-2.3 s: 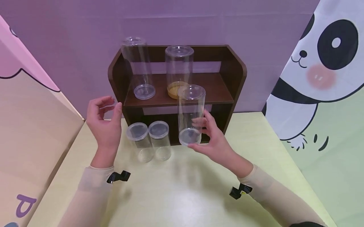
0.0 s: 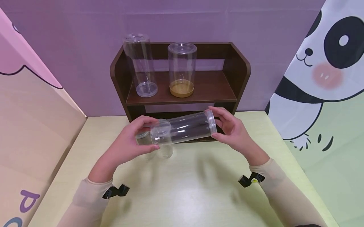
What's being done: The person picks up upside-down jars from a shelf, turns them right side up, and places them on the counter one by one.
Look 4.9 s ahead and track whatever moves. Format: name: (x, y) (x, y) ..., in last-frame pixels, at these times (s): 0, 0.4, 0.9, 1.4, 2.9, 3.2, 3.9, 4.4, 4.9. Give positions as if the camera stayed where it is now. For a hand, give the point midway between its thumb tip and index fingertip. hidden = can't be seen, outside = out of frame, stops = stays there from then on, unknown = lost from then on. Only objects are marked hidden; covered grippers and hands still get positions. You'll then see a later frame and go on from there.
clear jar with translucent lid: (184, 128) (192, 126) (188, 134) (189, 133) (187, 130) (183, 135) (181, 138) stops
left hand: (154, 135) (169, 144) (178, 151) (168, 139) (121, 94) stops
right hand: (204, 121) (201, 110) (187, 114) (187, 115) (183, 115) (179, 122) (176, 126) stops

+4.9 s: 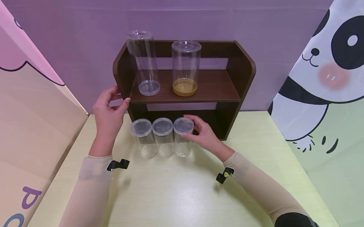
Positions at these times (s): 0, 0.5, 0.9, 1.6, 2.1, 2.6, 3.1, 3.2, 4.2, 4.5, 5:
clear jar with tan lid: (185, 69) (185, 69) (185, 69) (185, 69) (185, 69) (186, 69) (186, 69) (186, 69) (196, 98) (192, 110) (182, 128)
right hand: (178, 126) (178, 126) (183, 122) (192, 91) (188, 79) (185, 77) (185, 78) (185, 78) (193, 108) (190, 122) (182, 134)

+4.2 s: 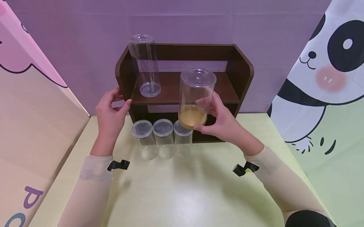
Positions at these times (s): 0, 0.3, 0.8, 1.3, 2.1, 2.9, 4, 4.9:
clear jar with tan lid: (196, 99) (192, 111) (182, 129) (183, 130) (181, 130) (185, 133) (184, 128) (189, 136)
left hand: (125, 95) (119, 91) (172, 107) (180, 114) (171, 114) (158, 132) (159, 134) (176, 151)
right hand: (192, 109) (190, 123) (182, 135) (182, 138) (185, 138) (197, 131) (202, 121) (192, 121)

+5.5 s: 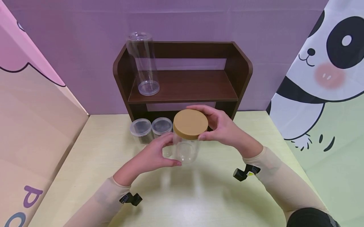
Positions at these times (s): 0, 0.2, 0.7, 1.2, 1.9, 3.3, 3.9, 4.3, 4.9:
clear jar with tan lid: (187, 137) (187, 137) (190, 136) (198, 134) (203, 132) (204, 133) (202, 137) stops
left hand: (178, 152) (178, 151) (175, 148) (151, 125) (120, 98) (124, 94) stops
right hand: (187, 122) (187, 122) (189, 121) (196, 120) (200, 119) (201, 122) (199, 127) stops

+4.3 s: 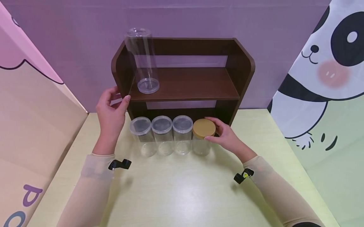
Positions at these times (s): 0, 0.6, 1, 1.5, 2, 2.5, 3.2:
left hand: (122, 92) (123, 92) (123, 92) (123, 92) (123, 92) (123, 92) (139, 87)
right hand: (199, 127) (200, 128) (208, 121) (240, 96) (235, 88) stops

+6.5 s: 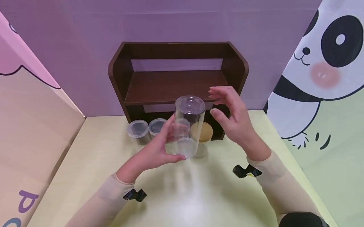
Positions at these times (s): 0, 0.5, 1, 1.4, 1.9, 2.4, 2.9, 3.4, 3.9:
tall clear jar with translucent lid: (188, 127) (195, 132) (196, 129) (190, 125) (185, 129) (178, 130) (178, 138) (179, 140) (180, 145)
left hand: (176, 135) (182, 141) (181, 142) (165, 134) (156, 130) (150, 117) (173, 119) (176, 122) (178, 129)
right hand: (205, 100) (187, 113) (196, 109) (208, 114) (207, 126) (195, 140) (179, 155) (178, 154) (181, 141)

